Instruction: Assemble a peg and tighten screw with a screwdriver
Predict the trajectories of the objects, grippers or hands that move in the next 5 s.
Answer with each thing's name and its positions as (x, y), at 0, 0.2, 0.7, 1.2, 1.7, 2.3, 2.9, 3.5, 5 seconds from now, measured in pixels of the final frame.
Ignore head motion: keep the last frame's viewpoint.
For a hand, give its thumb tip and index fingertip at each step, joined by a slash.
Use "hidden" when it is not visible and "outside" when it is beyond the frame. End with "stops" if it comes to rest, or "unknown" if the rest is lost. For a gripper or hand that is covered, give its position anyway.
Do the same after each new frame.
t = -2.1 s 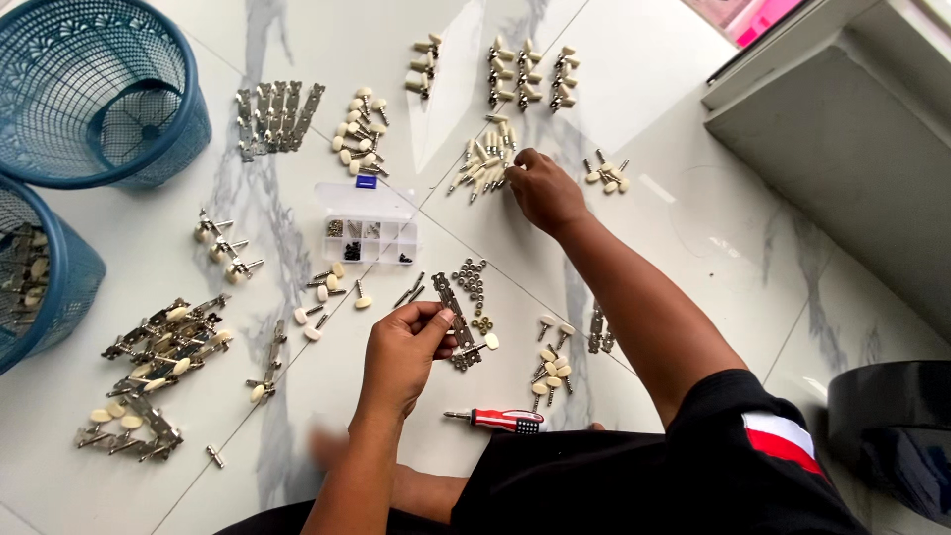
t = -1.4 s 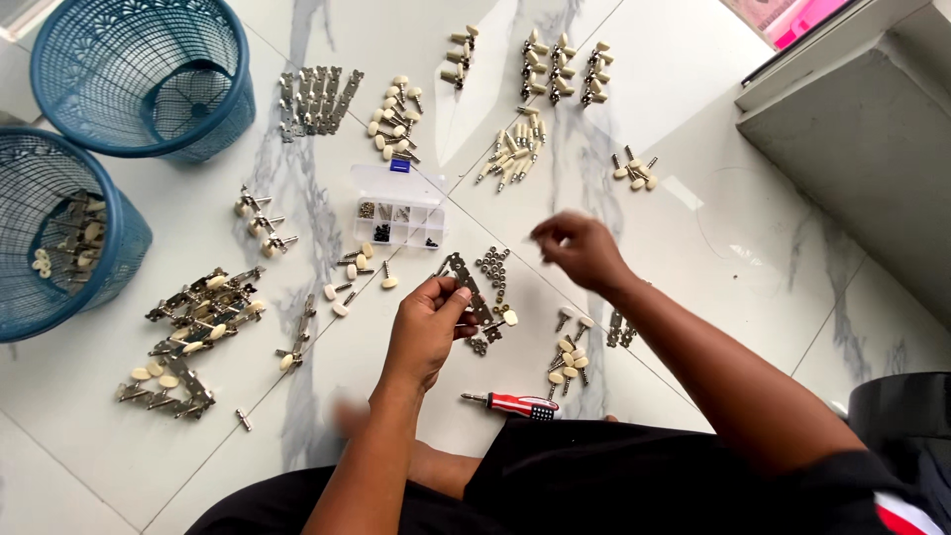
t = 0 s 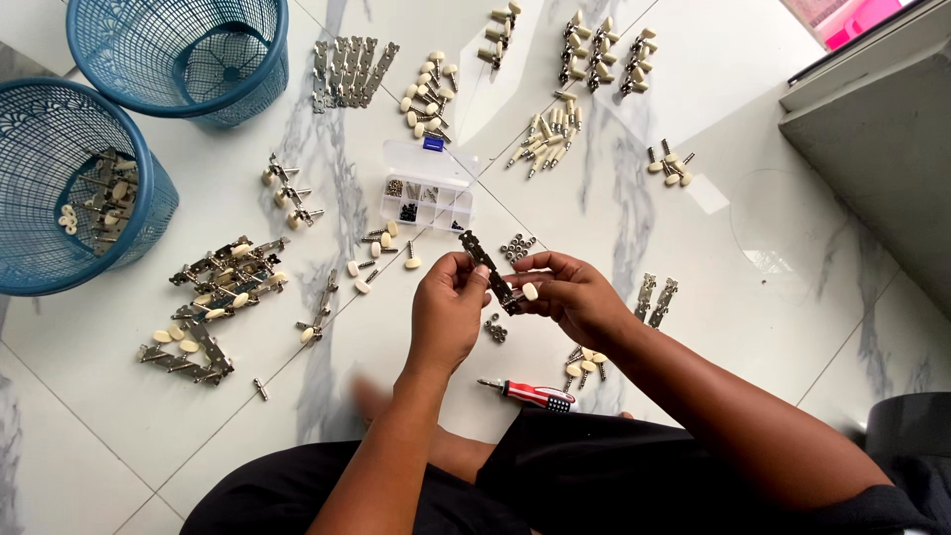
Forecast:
metal tuner plate with cream knob: (490, 272) (490, 274) (522, 294) (533, 285) (507, 268) stops
left hand: (483, 267)/(483, 271) (482, 268)/(484, 273) (508, 288)/(515, 288) (521, 313)/(527, 298) (512, 288)/(510, 279) (515, 285)/(511, 277) (513, 287)/(510, 283) (509, 290)/(504, 288) (517, 299)/(512, 295)
right hand: (531, 289)/(516, 266) (534, 308)/(514, 261) (529, 328)/(529, 299) (532, 320)/(533, 287) (537, 308)/(526, 249) (537, 297)/(523, 244) (536, 291)/(513, 258) (543, 283)/(529, 270) (527, 300)/(526, 290)

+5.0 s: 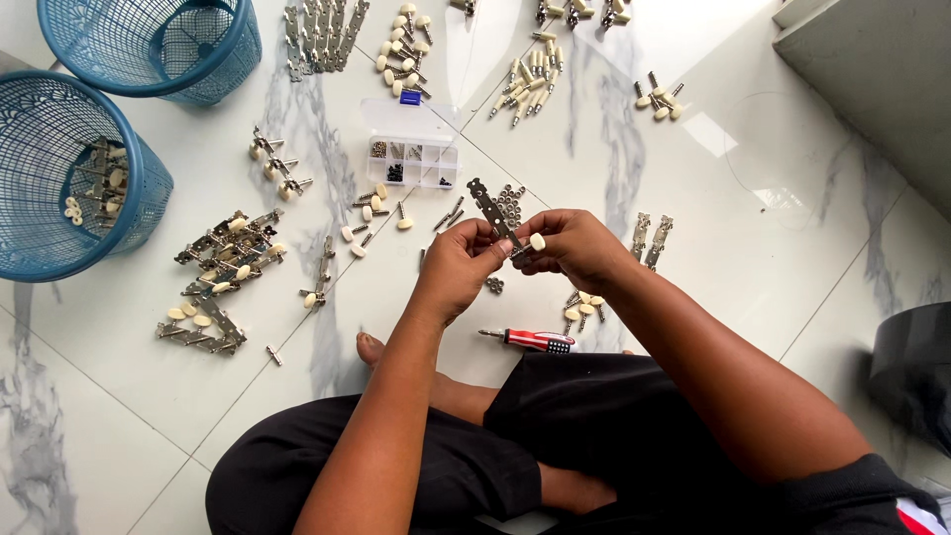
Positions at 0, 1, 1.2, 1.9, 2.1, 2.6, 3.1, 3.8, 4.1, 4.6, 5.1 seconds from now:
metal tuner plate with cream knob: (496, 220) (499, 219) (492, 216) (477, 214) (478, 214) (484, 211) (501, 215) (507, 213) (502, 212) (514, 206) (515, 210)
left hand: (506, 245)/(501, 242) (497, 236)/(500, 235) (488, 235)/(492, 234) (477, 234)/(481, 233) (477, 235)/(481, 235) (483, 231)/(486, 233) (497, 235)/(498, 232) (498, 231)/(498, 228) (495, 230)/(497, 228) (511, 239)/(511, 221) (518, 247)/(516, 227)
right hand: (518, 247)/(518, 238) (517, 254)/(511, 239) (520, 256)/(511, 230) (529, 197)/(523, 191) (526, 200)/(521, 191) (530, 200)/(532, 195) (522, 250)/(525, 244) (517, 243)/(515, 234) (513, 239)/(512, 227) (512, 238)/(515, 224) (543, 205)/(528, 209)

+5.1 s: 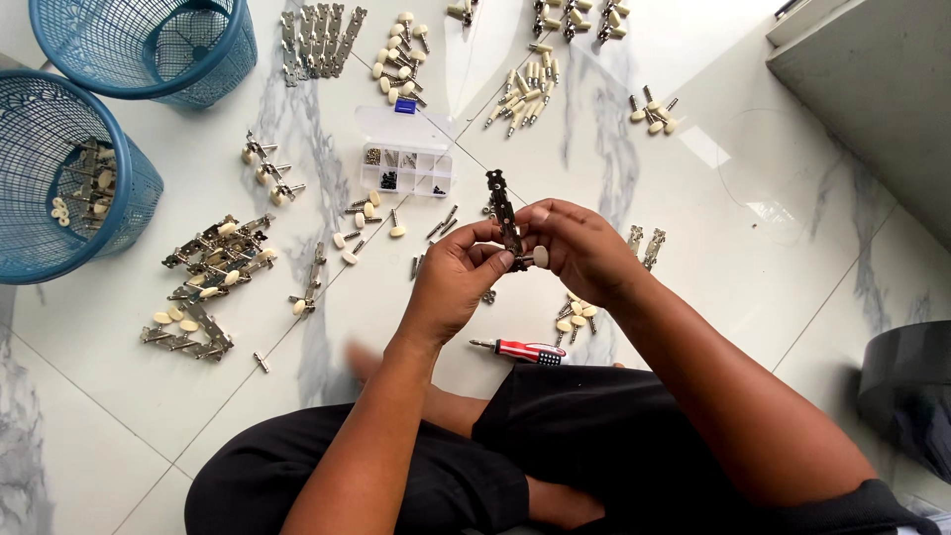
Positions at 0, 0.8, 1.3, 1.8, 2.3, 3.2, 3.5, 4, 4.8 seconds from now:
cream-sleeved string post: hidden (510, 226) (512, 229) (513, 227) (520, 221) hidden hidden (551, 237) (527, 229)
left hand: (509, 257)/(508, 237) (506, 250)/(506, 228) (505, 251)/(503, 228) (506, 245)/(503, 225) (499, 242)/(493, 224) (501, 245)/(500, 230) (502, 249)/(500, 232) (505, 248)/(506, 230) (509, 252)/(509, 228)
right hand: (535, 216)/(520, 220) (514, 233)/(506, 222) (520, 221)/(516, 213) (521, 222)/(520, 212) (530, 215)/(530, 205) (537, 229)/(530, 216) (518, 245)/(514, 233) (558, 218)/(538, 205) (541, 224)/(537, 207)

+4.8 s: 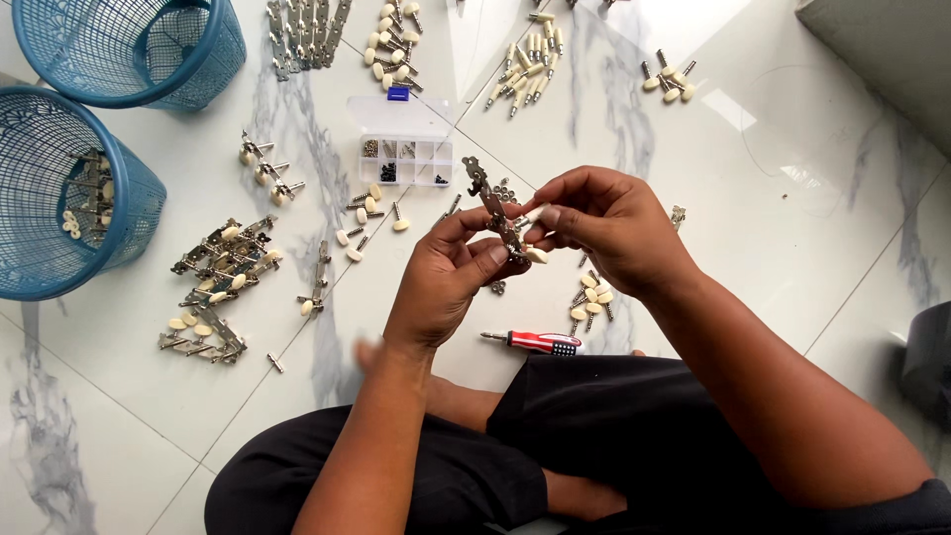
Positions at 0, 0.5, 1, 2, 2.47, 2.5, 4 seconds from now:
right hand: (541, 214)/(536, 195) (506, 239)/(505, 235) (510, 245)/(512, 245) (519, 243)/(523, 239) (526, 211)/(511, 235) (524, 208)/(507, 237) (543, 234)/(538, 227)

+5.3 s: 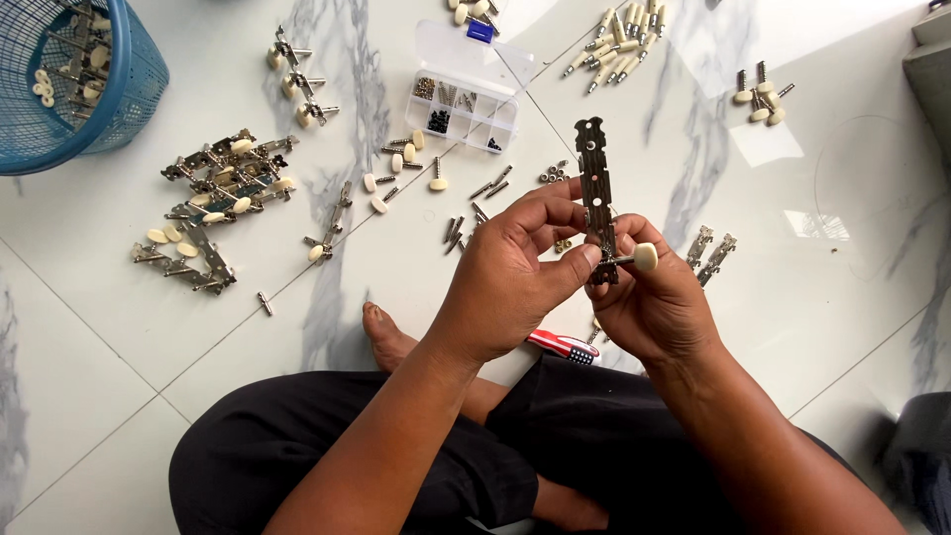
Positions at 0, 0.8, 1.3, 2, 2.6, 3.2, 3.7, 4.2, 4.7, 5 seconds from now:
metal tuner plate with cream knob: (597, 201) (592, 201) (594, 204) (600, 215) (604, 211) (573, 195) (565, 189) (574, 210) (601, 226) (605, 226)
small metal gear: hidden hidden hidden hidden hidden hidden (640, 207) (619, 207) (741, 273) (696, 293)
left hand: (594, 250)/(602, 227) (586, 250)/(590, 224) (584, 255)/(586, 233) (591, 265)/(603, 227) (594, 250)/(614, 204) (568, 224)/(576, 206) (563, 225)/(571, 210) (575, 234)/(574, 219) (594, 254)/(592, 244) (595, 251)/(592, 245)
right hand: (636, 247)/(622, 238) (629, 249)/(618, 238) (617, 228)/(609, 239) (610, 263)/(613, 248) (608, 261)/(609, 248) (600, 232)/(606, 226) (681, 172)/(682, 169) (612, 197)/(618, 198) (658, 223)/(670, 217) (628, 272)/(641, 259)

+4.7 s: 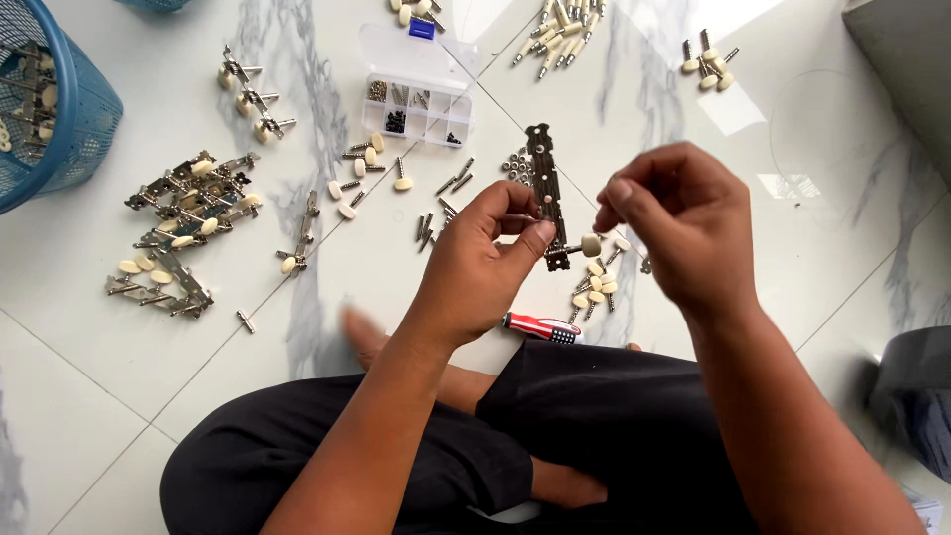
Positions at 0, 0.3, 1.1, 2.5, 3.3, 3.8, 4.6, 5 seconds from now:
metal tuner plate with cream knob: (548, 198) (550, 196) (567, 196) (551, 197) (519, 177) (537, 202) (432, 197) (452, 207)
cream-sleeved string post: hidden hidden hidden hidden hidden hidden (443, 249) (466, 272)
small metal gear: (605, 198) (582, 227) (549, 233) (530, 232) hidden hidden hidden hidden
left hand: (545, 225)/(543, 217) (544, 222)/(541, 216) (545, 218)/(545, 218) (537, 215)/(528, 224) (508, 199)/(524, 209) (542, 233)/(542, 222) (432, 226)/(439, 242) (453, 251)/(456, 267)
right hand: (602, 189)/(613, 181) (578, 239)/(588, 224) (557, 250)/(569, 234) (549, 234)/(550, 220) (570, 209)/(511, 269) (570, 219)/(534, 248) (499, 292)/(518, 263) (502, 290)/(510, 275)

